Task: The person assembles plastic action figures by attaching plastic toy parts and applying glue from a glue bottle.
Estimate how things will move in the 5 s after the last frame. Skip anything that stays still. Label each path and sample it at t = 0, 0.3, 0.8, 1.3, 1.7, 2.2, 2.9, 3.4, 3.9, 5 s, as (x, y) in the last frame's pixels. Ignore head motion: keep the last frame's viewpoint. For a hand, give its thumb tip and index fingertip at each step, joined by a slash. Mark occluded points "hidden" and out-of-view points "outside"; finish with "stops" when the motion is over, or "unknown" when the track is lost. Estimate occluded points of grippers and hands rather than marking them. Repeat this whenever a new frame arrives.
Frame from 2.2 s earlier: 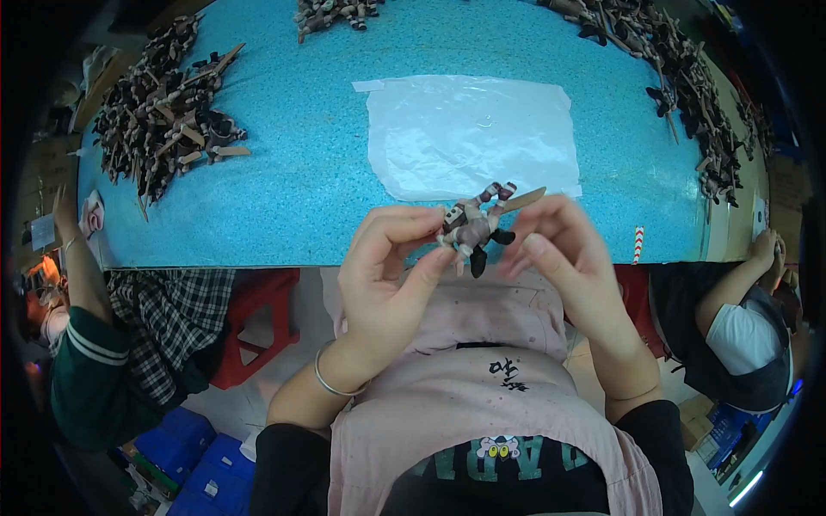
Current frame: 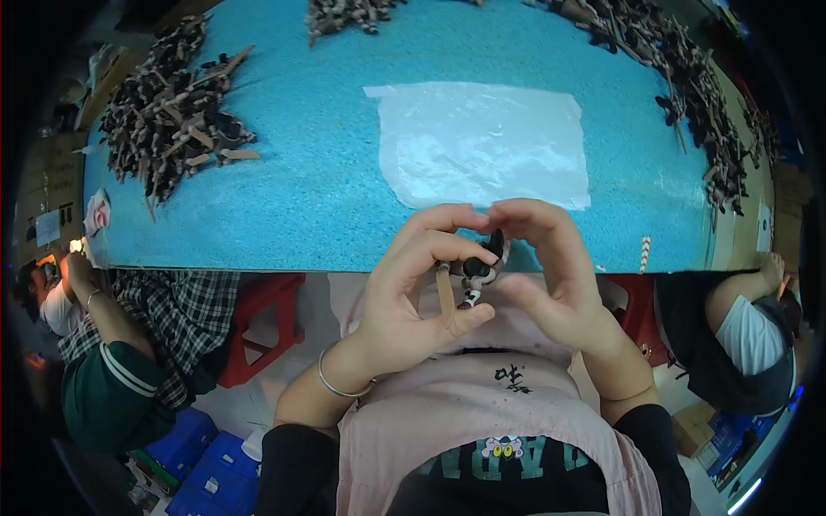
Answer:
assembled brown action figure with sword: (472, 268) (339, 193) (140, 131) hidden hidden hidden hidden hidden hidden hidden
brown action figure body with sword: hidden hidden hidden hidden hidden hidden hidden hidden (621, 210) (602, 209)
brown action figure body with sword: hidden hidden hidden hidden hidden hidden hidden (639, 175) (616, 170) (620, 182)
left hand: (492, 319)/(485, 263) (374, 215)/(343, 176) (156, 108)/(140, 110) (195, 115)/(162, 89) (221, 93)/(210, 67) (260, 126)/(250, 89) (258, 130)/(255, 107) (257, 127)/(257, 105) (259, 129)/(260, 110) (611, 254)/(622, 237)
right hand: (499, 280)/(497, 221) (521, 232)/(513, 221) (495, 240)/(491, 238) (479, 243)/(473, 236) (467, 241)/(463, 230) (477, 248)/(469, 239) (687, 166)/(710, 154) (630, 207)/(649, 182) (674, 135)/(699, 121) (632, 203)/(622, 167)

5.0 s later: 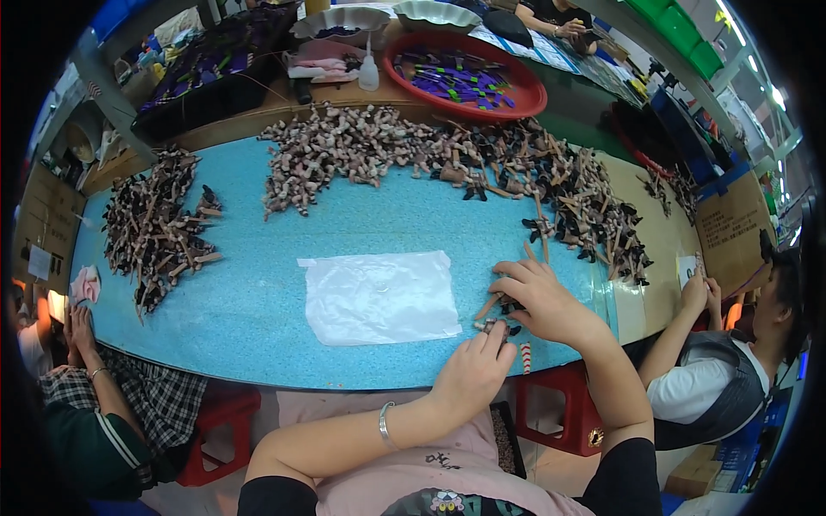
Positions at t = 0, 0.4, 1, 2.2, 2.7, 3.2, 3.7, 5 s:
brown action figure body with sword: (498, 328) (453, 342) (377, 362) hidden hidden hidden hidden hidden
brown action figure body with sword: (508, 302) (496, 304) (488, 341) (395, 371) (395, 368) hidden hidden hidden
brown action figure body with sword: hidden hidden (525, 280) (539, 276) (511, 300) (429, 365) (424, 357) (424, 360)
left hand: (498, 361)/(504, 346) (469, 382)/(481, 355) (368, 402)/(360, 366) (386, 390)/(394, 347) (385, 389)/(393, 349) (387, 389)/(390, 347) (391, 391)/(394, 346) (412, 389)/(416, 343)
right hand: (515, 316)/(496, 290) (492, 324)/(486, 294) (487, 366)/(496, 334) (525, 280)/(547, 259) (521, 305)/(527, 289) (458, 378)/(459, 377) (476, 370)/(463, 365) (484, 366)/(494, 350)

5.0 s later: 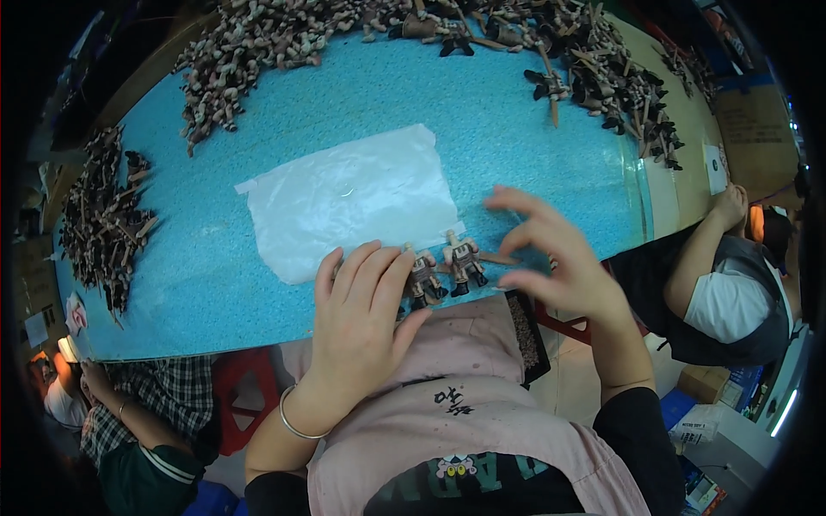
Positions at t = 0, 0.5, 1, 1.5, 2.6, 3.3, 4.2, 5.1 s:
brown action figure body with sword: (425, 277) (415, 279) (405, 280) (395, 281) (340, 278) stops
brown action figure body with sword: (463, 259) (463, 259) (470, 264) (426, 271) (372, 267) stops
brown action figure body with sword: (551, 86) (550, 90) (504, 257) (459, 266) (404, 259) stops
white glue bottle with long nozzle: hidden hidden hidden hidden outside (314, 9) (378, 299) (335, 298)
left hand: (416, 315)/(409, 257) (453, 314)/(448, 249) (458, 304)/(460, 248) (412, 319)/(402, 249) (209, 136)/(214, 123) (205, 129)/(224, 127) (164, 129)/(196, 125) (171, 125)/(203, 124)
right hand: (504, 276)/(515, 253) (539, 95)/(549, 72) (517, 280)/(490, 238) (457, 307)/(439, 239) outside (297, 10)/(307, 2) (370, 294)/(390, 264) (327, 300)/(331, 277)

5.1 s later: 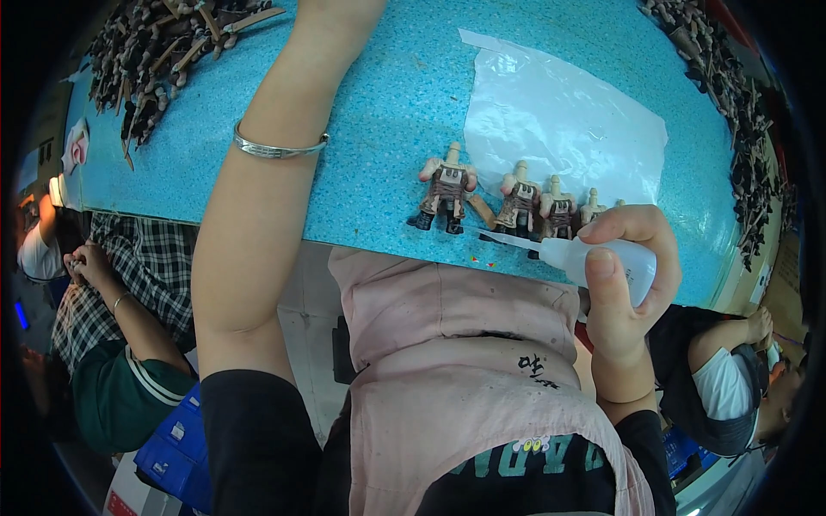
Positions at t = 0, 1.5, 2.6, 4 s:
white glue bottle with long nozzle: (604, 266) (649, 297) (680, 310) (688, 320)
right hand: (575, 256)/(590, 233) (634, 287)/(644, 276) (671, 304)/(673, 287) (681, 313)/(682, 299)

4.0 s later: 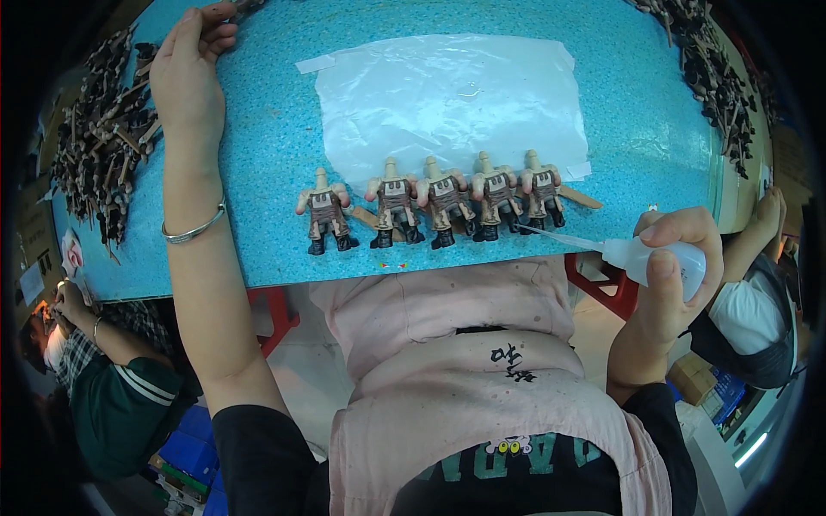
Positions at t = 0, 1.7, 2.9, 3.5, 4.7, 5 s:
white glue bottle with long nozzle: (656, 263) (676, 264) hidden hidden hidden hidden
left hand: (184, 21)/(216, 9) (187, 18)/(219, 9) (224, 21)/(260, 24) outside/(285, 5) (235, 6)/(267, 10) (233, 7)/(263, 13)
right hand: (645, 257)/(647, 238) (666, 250)/(668, 237) outside unknown

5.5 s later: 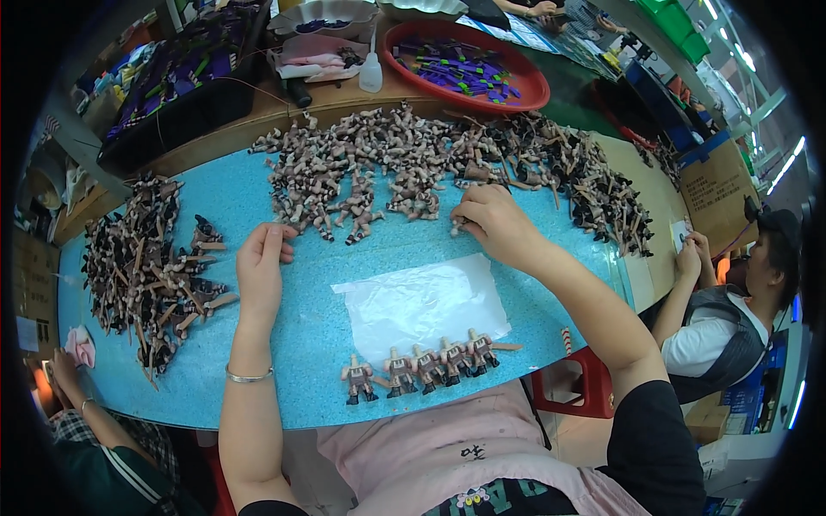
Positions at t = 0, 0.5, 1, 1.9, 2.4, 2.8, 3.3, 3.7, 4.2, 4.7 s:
brown action figure body with sword: (357, 379) (357, 379) (357, 379) (359, 376) (380, 426) (420, 419) stops
small beige plastic toy limb: (461, 224) (468, 272) (460, 274) (505, 323) (472, 396) (440, 427) (433, 428) (433, 427) (430, 426) (423, 429)
left hand: (275, 225)/(293, 235) (276, 215)/(293, 224) (275, 224)/(292, 232) (351, 400)/(350, 356) (378, 449)/(365, 404) (425, 444)/(416, 396) (428, 444)/(419, 399) (436, 446)/(419, 402) (427, 440)/(418, 406) (413, 430)/(411, 416)
right hand: (471, 227)/(456, 215) (465, 281)/(457, 268) (455, 280)/(454, 269) (508, 312)/(484, 308) (484, 403)/(472, 389) (456, 430)/(439, 416) (444, 431)/(429, 417) (445, 433)/(430, 417) (441, 433)/(428, 416) (447, 433)/(435, 417)

